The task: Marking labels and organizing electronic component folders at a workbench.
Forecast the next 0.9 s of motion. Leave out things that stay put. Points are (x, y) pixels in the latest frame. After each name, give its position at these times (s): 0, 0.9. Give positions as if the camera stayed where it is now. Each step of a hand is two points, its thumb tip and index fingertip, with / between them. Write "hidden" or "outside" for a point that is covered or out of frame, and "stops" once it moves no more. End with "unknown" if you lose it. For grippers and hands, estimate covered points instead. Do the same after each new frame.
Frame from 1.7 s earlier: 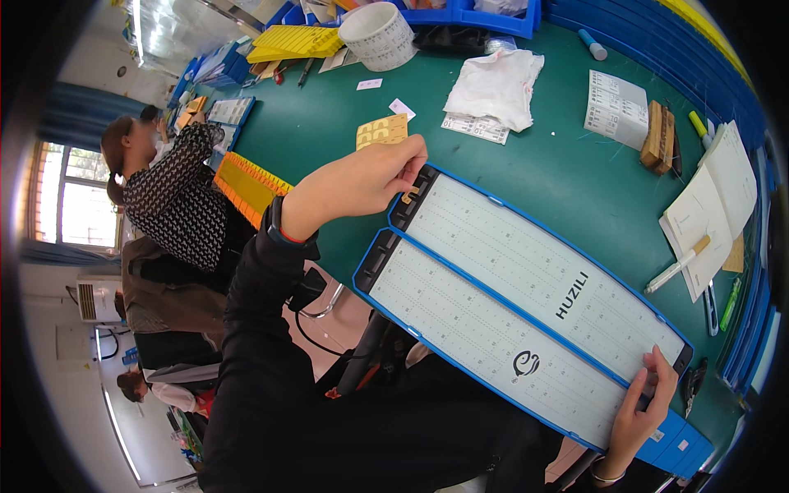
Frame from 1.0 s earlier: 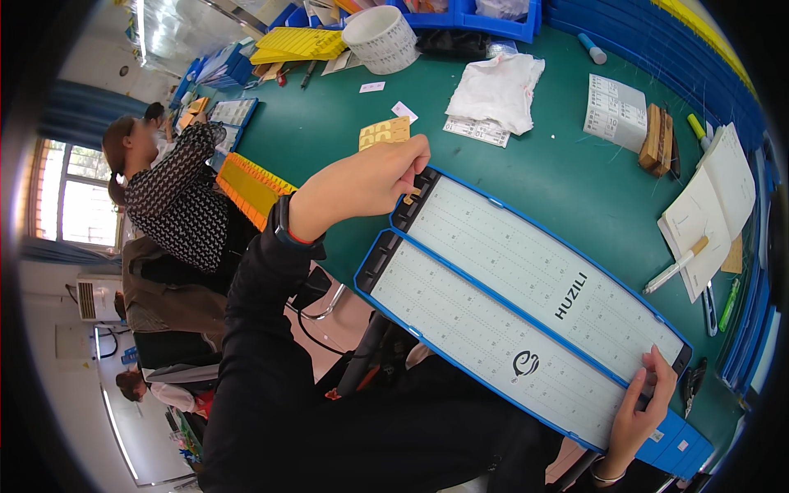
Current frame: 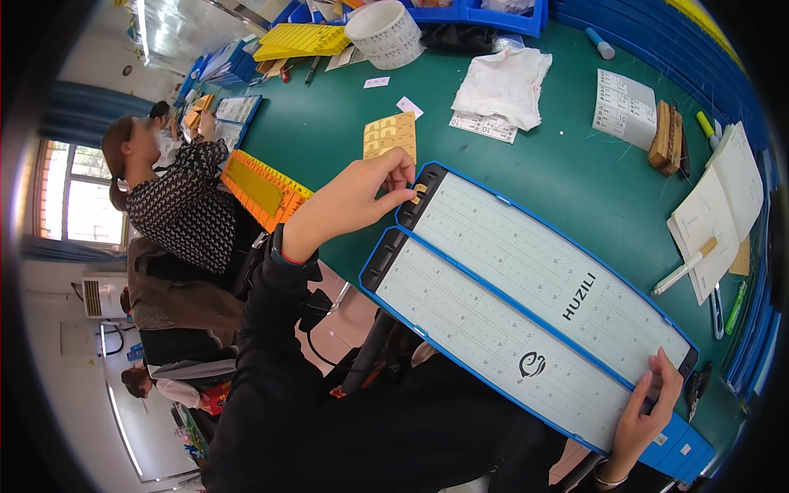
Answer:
left hand: (412, 197)/(405, 183) (394, 193)/(415, 182)

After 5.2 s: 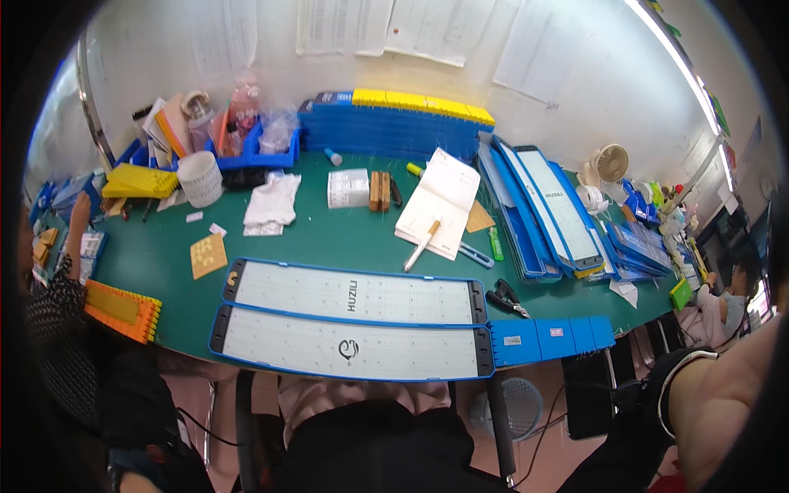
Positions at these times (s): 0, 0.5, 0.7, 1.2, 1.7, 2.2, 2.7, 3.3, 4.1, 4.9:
blue notched plastic board with labels: (554, 338) (554, 338) (554, 338) (554, 338) (554, 338) (558, 338) (566, 335) (550, 339) (616, 406) (579, 393)
right hand: (725, 374)/(736, 364) (647, 289)/(670, 230) (587, 303)/(602, 278) (514, 381)/(521, 373) (576, 367)/(582, 365) (590, 361)/(593, 362) (623, 362)/(620, 360) (616, 340)/(611, 341) (643, 387)/(635, 384) (628, 379)/(627, 375)

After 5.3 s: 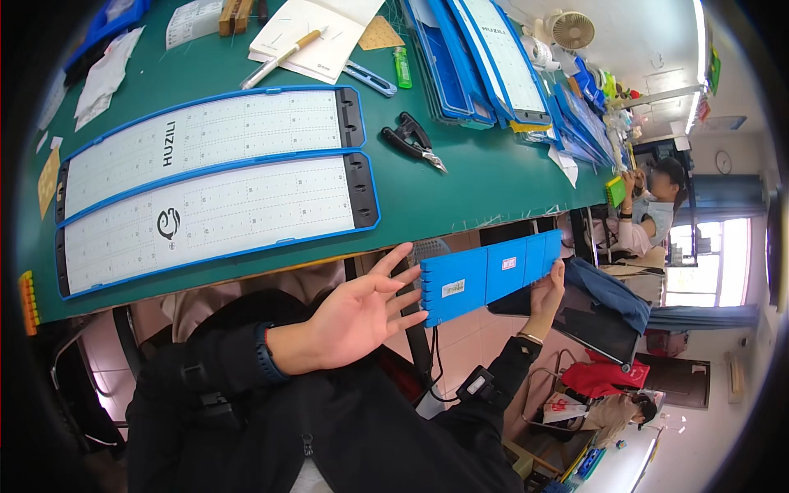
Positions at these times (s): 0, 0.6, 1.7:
blue notched plastic board with labels: (501, 272) (494, 241) hidden
left hand: (394, 287)/(411, 249) (412, 283)/(429, 236) (288, 358)/(291, 278)
right hand: (557, 265)/(555, 261) (556, 243)/(553, 241) (247, 394)/(228, 391)

